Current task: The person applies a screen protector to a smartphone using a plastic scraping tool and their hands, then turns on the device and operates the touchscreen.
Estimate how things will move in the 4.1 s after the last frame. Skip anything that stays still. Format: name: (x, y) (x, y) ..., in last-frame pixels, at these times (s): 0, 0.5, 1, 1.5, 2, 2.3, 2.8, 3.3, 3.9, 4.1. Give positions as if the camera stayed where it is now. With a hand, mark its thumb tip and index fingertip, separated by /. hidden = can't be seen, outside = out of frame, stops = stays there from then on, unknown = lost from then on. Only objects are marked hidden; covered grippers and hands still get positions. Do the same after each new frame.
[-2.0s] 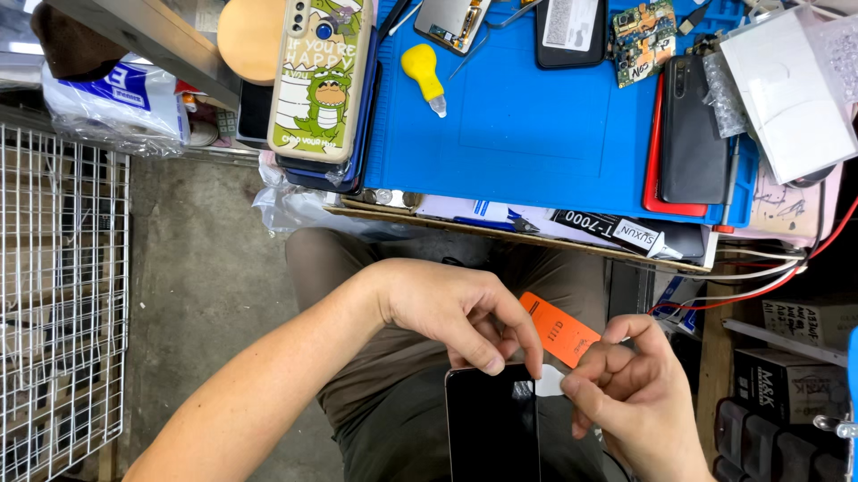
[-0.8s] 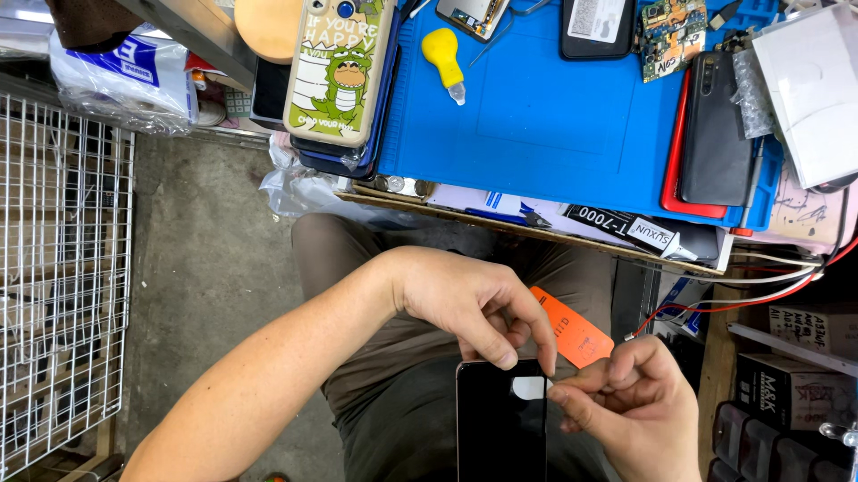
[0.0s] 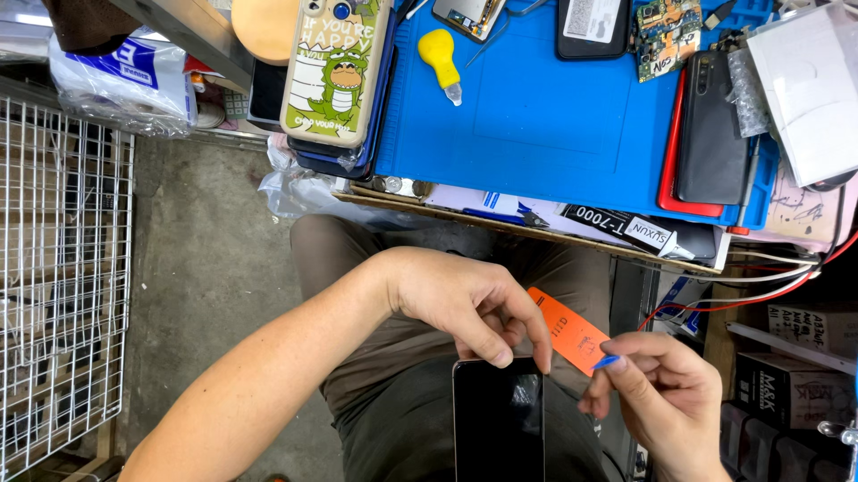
black smartphone: (499, 424) (499, 423) (495, 420) (485, 419) (481, 418) (481, 420) (482, 421) (492, 423) stops
round blue sticker with white back: (606, 361) (575, 384) (591, 340) (557, 232) hidden hidden hidden (565, 235) stops
white sticker sheet with blue strips: (484, 199) (484, 199) (484, 199) (484, 199) (484, 199) (484, 199) (517, 216) (578, 350) (576, 361) (579, 362)
small blue and white sticker strip: hidden hidden hidden hidden hidden hidden hidden (566, 343) (552, 357) (551, 360)
left hand: (505, 371)/(541, 370) (505, 371)/(543, 370) (497, 368)/(537, 365) (485, 367)/(523, 364) (481, 366)/(521, 365) (483, 369)/(524, 368) (483, 369)/(523, 367) (493, 365)/(533, 367) (502, 371)/(537, 373) (501, 368)/(537, 370)
right hand: (617, 361)/(604, 345) (602, 384)/(589, 364) (606, 345)/(605, 332) (566, 240)/(561, 235) (558, 224)/(558, 213) (510, 204)/(518, 211) (507, 213)/(520, 212) (587, 341)/(581, 319) (576, 355)/(574, 346) (574, 359)/(574, 350)

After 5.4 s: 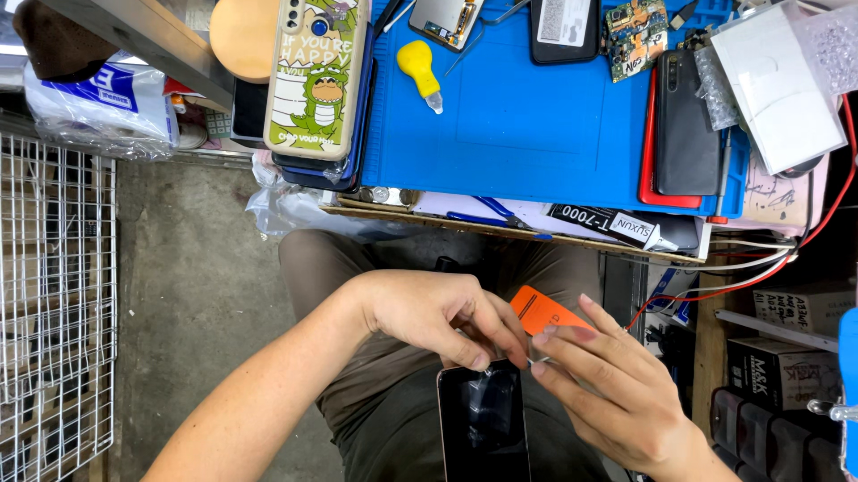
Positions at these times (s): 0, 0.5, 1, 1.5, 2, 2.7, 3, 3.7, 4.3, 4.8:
white sticker sheet with blue strips: (538, 361) (537, 371) (535, 363) (540, 358) (536, 373) (547, 380) (547, 380) (543, 375) (544, 382) (542, 383)
small blue and white sticker strip: hidden hidden hidden (547, 353) (551, 343) (557, 328) (563, 353) (554, 358) (561, 341) (555, 346)
right hand: (551, 378)/(538, 362) (543, 373)/(548, 361) (543, 367)/(550, 360) (553, 377)/(530, 361) (560, 387)/(544, 383) (609, 369)/(575, 341) (580, 405)/(583, 364) (566, 382)/(572, 367) (592, 342)/(585, 347) (577, 370)/(575, 355)

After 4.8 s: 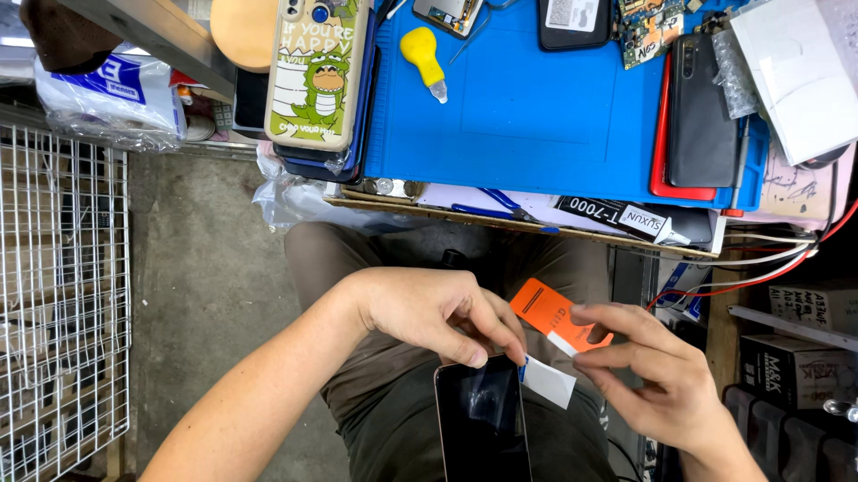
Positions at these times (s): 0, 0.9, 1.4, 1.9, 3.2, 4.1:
small blue and white sticker strip: (562, 344) (573, 349) (570, 349) (563, 350) (566, 368) (561, 361)
right hand: (585, 369)/(582, 353) (591, 354)/(604, 345) (574, 345)/(571, 334) (584, 353)/(579, 344) (578, 372)/(570, 357) (569, 383)/(605, 341)

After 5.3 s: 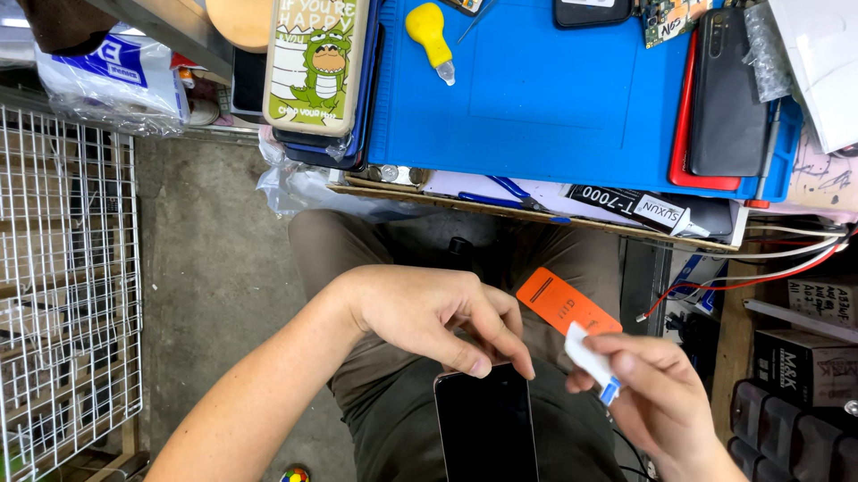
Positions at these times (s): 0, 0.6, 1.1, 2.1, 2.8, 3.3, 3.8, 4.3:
white sticker sheet with blue strips: (591, 361) (598, 356) (573, 378) (560, 389) (558, 382) (553, 390) (552, 382) (552, 382)
right hand: (629, 363)/(595, 340) (601, 366)/(595, 352) (575, 391)/(588, 384) (562, 404)/(576, 392) (566, 393)/(569, 391) (565, 397)/(565, 401) (564, 384)/(563, 392) (560, 385)/(568, 395)

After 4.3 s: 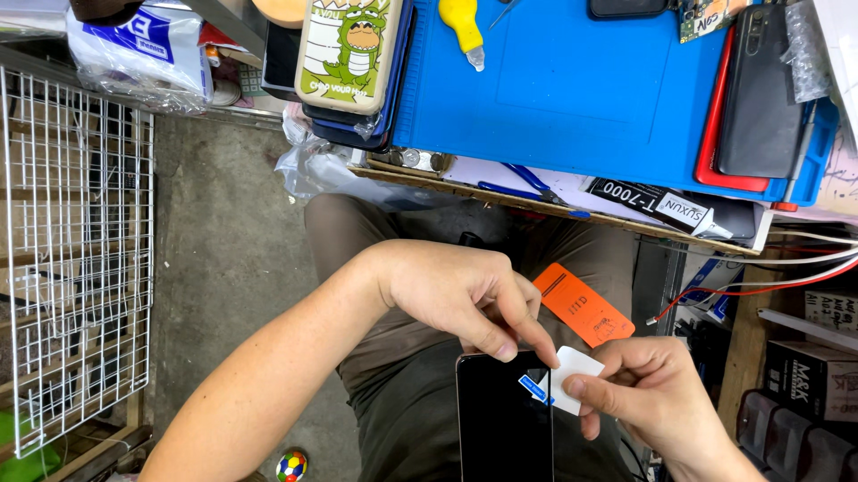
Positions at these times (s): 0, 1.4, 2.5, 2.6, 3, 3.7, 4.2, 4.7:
left hand: (508, 361)/(552, 365) (505, 359)/(547, 366) (504, 353)/(547, 358) (504, 353)/(546, 359) (493, 352)/(545, 360) (500, 357)/(555, 367) (508, 359)/(563, 369) (508, 360)/(563, 375)
right hand: (577, 383)/(585, 394) (572, 395)/(563, 369) (526, 383)/(537, 347) (531, 384)/(540, 349) (572, 388)/(575, 357) (568, 411)/(561, 391) (574, 402)/(562, 381) (577, 404)/(565, 380)

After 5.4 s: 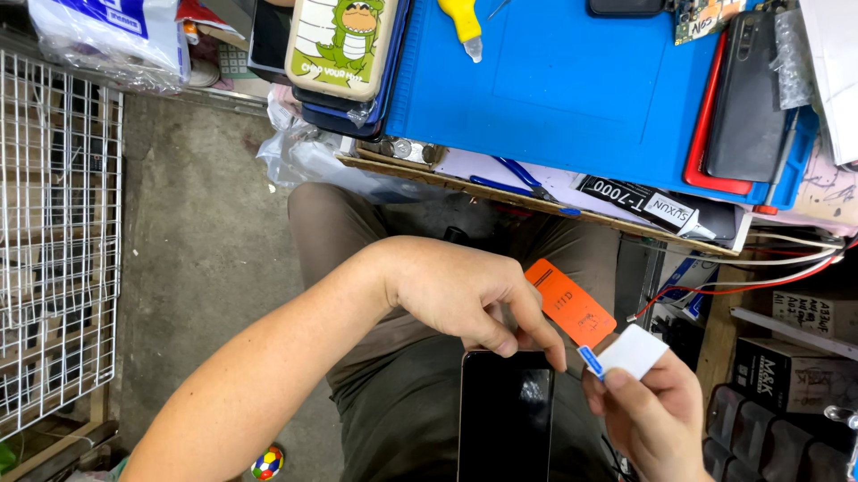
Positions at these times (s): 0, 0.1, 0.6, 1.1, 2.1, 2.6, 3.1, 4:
white sticker sheet with blue strips: (627, 355) (611, 358) (591, 361) (582, 361) (575, 371) (571, 374) stops
left hand: (504, 361)/(561, 377) (500, 356)/(558, 372) (500, 353)/(557, 368) (503, 353)/(558, 367) (504, 356)/(558, 370) (502, 356)/(560, 369) (503, 361)/(539, 383) (510, 360)/(547, 357)
right hand: (615, 374)/(600, 349) (603, 375)/(591, 353) (586, 378)/(571, 363) (574, 380)/(562, 361) (562, 396)/(560, 393) (557, 400)/(557, 403) (539, 403)/(532, 363) (540, 399)/(535, 367)

